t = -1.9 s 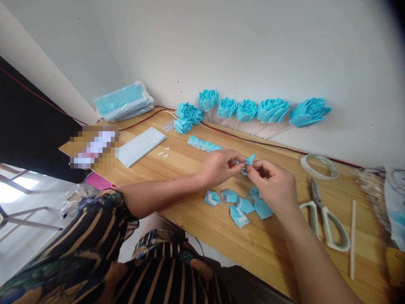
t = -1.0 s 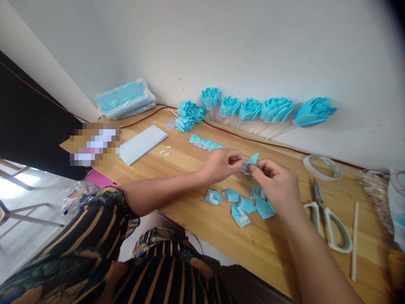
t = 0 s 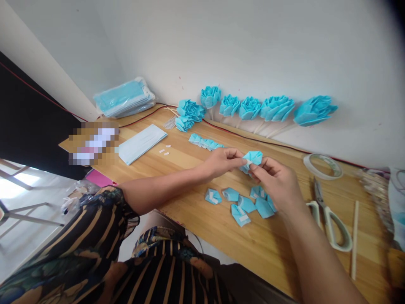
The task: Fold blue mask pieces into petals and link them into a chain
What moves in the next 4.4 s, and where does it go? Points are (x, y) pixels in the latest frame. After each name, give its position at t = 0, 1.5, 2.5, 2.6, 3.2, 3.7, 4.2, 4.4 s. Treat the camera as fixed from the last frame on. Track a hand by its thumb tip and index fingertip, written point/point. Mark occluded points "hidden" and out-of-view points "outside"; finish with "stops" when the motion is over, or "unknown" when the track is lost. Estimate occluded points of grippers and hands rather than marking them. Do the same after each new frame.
folded blue mask petal: (253, 159) (247, 170) (250, 162) (249, 162) (247, 161) (257, 157) (252, 160) (246, 165)
left hand: (250, 161)/(242, 165) (250, 163)/(245, 166) (248, 160)/(245, 162) (247, 159)/(244, 160) (242, 160)/(243, 161) (229, 140)/(229, 143) (170, 140)/(169, 144) (205, 144)/(206, 142)
right hand: (249, 165)/(251, 170) (250, 166)/(250, 168) (253, 164)/(250, 164) (253, 164)/(249, 163) (252, 165)/(247, 166) (263, 160)/(261, 161) (258, 160)/(256, 161) (252, 163)/(249, 157)

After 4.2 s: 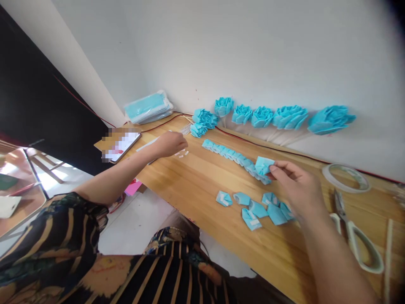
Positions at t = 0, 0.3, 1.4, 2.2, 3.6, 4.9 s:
folded blue mask petal: (264, 166) (258, 171) (271, 166) (265, 175) (273, 169) (270, 185)
left hand: (185, 144)/(184, 148) (218, 148)/(218, 147) (268, 161)/(262, 164) (268, 171)/(262, 173) (269, 166)/(263, 169) (247, 179)/(249, 181)
right hand: (270, 166)/(268, 167) (264, 169)/(261, 163) (283, 164)/(277, 160) (269, 173)/(264, 161) (279, 166)/(279, 170) (275, 180)/(274, 184)

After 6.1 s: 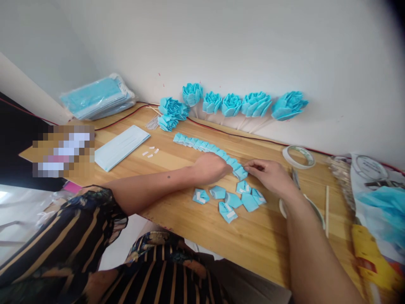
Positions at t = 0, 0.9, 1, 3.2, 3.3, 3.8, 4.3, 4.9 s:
left hand: (226, 170)/(222, 173) (226, 172)/(230, 172) (225, 172)/(229, 173) unknown
right hand: (246, 167)/(243, 170) (244, 167)/(242, 170) (246, 165)/(244, 170) (225, 163)/(220, 145) (221, 162)/(216, 145) (248, 157)/(243, 145) (231, 149)/(224, 147) (247, 160)/(239, 155)

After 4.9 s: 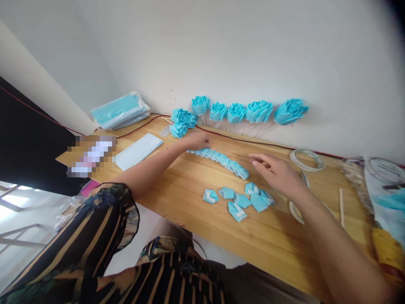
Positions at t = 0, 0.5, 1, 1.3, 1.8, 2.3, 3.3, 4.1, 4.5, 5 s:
chain of blue petals: (220, 158) (220, 158) (220, 158) (220, 158) (208, 152) (216, 173) (224, 182) stops
pile of loose blue petals: (241, 200) (251, 200) (266, 202) stops
left hand: (209, 146)/(207, 148) (211, 141)/(212, 142) (203, 156)/(207, 154) (195, 169)/(200, 165) (193, 159)/(202, 163) (208, 142)/(216, 147) (234, 144)/(242, 148) (246, 150)/(236, 155) (247, 152)/(238, 159) (241, 147)/(234, 153)
right hand: (254, 162)/(246, 158) (228, 201)/(225, 198) (271, 171)/(260, 167) (229, 151)/(225, 152) (221, 149)/(224, 154) (234, 171)/(238, 179) (251, 144)/(247, 149) (261, 143)/(247, 149) (250, 149)/(250, 160) (251, 147)/(248, 158)

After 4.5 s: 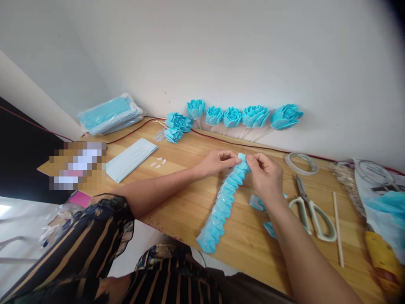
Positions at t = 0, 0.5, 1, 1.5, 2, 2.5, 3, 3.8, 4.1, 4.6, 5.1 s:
chain of blue petals: (225, 200) (225, 198) (229, 199) (228, 199) (227, 200) (226, 205) (224, 202) (225, 199) (227, 199) (227, 192) (228, 191)
left hand: (245, 161)/(235, 166) (239, 154)/(231, 160) (242, 160)/(232, 164) (243, 161)/(230, 164) (244, 164)/(232, 166) (242, 158)/(234, 164) (233, 150)/(227, 157) (236, 158)/(228, 162) (240, 160)/(230, 165) (234, 149)/(227, 159) (238, 156)/(229, 161)
right hand: (248, 156)/(248, 167) (248, 154)/(245, 165) (246, 156)/(250, 169) (243, 157)/(250, 171) (248, 154)/(245, 161) (244, 158)/(245, 169) (242, 157)/(239, 163) (243, 156)/(243, 169) (245, 157)/(252, 173) (241, 158)/(242, 170) (246, 155)/(245, 169)

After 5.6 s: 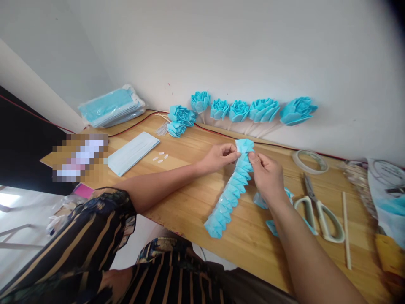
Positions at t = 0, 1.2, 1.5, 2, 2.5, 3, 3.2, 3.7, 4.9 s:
chain of blue petals: (233, 189) (231, 181) (233, 184) (233, 176) (236, 175) (237, 170) stops
left hand: (245, 154)/(234, 158) (242, 152)/(232, 158) (244, 155)/(233, 162) (238, 143)/(230, 156) (243, 153)/(234, 158) (242, 148)/(232, 155) (238, 142)/(231, 156) (244, 154)/(234, 157) (244, 152)/(232, 159)
right hand: (249, 153)/(254, 169) (247, 154)/(243, 161) (245, 155)/(246, 165) (243, 156)/(242, 165) (246, 155)/(246, 166) (252, 151)/(245, 163) (245, 154)/(245, 166) (247, 154)/(245, 164) (248, 154)/(251, 167)

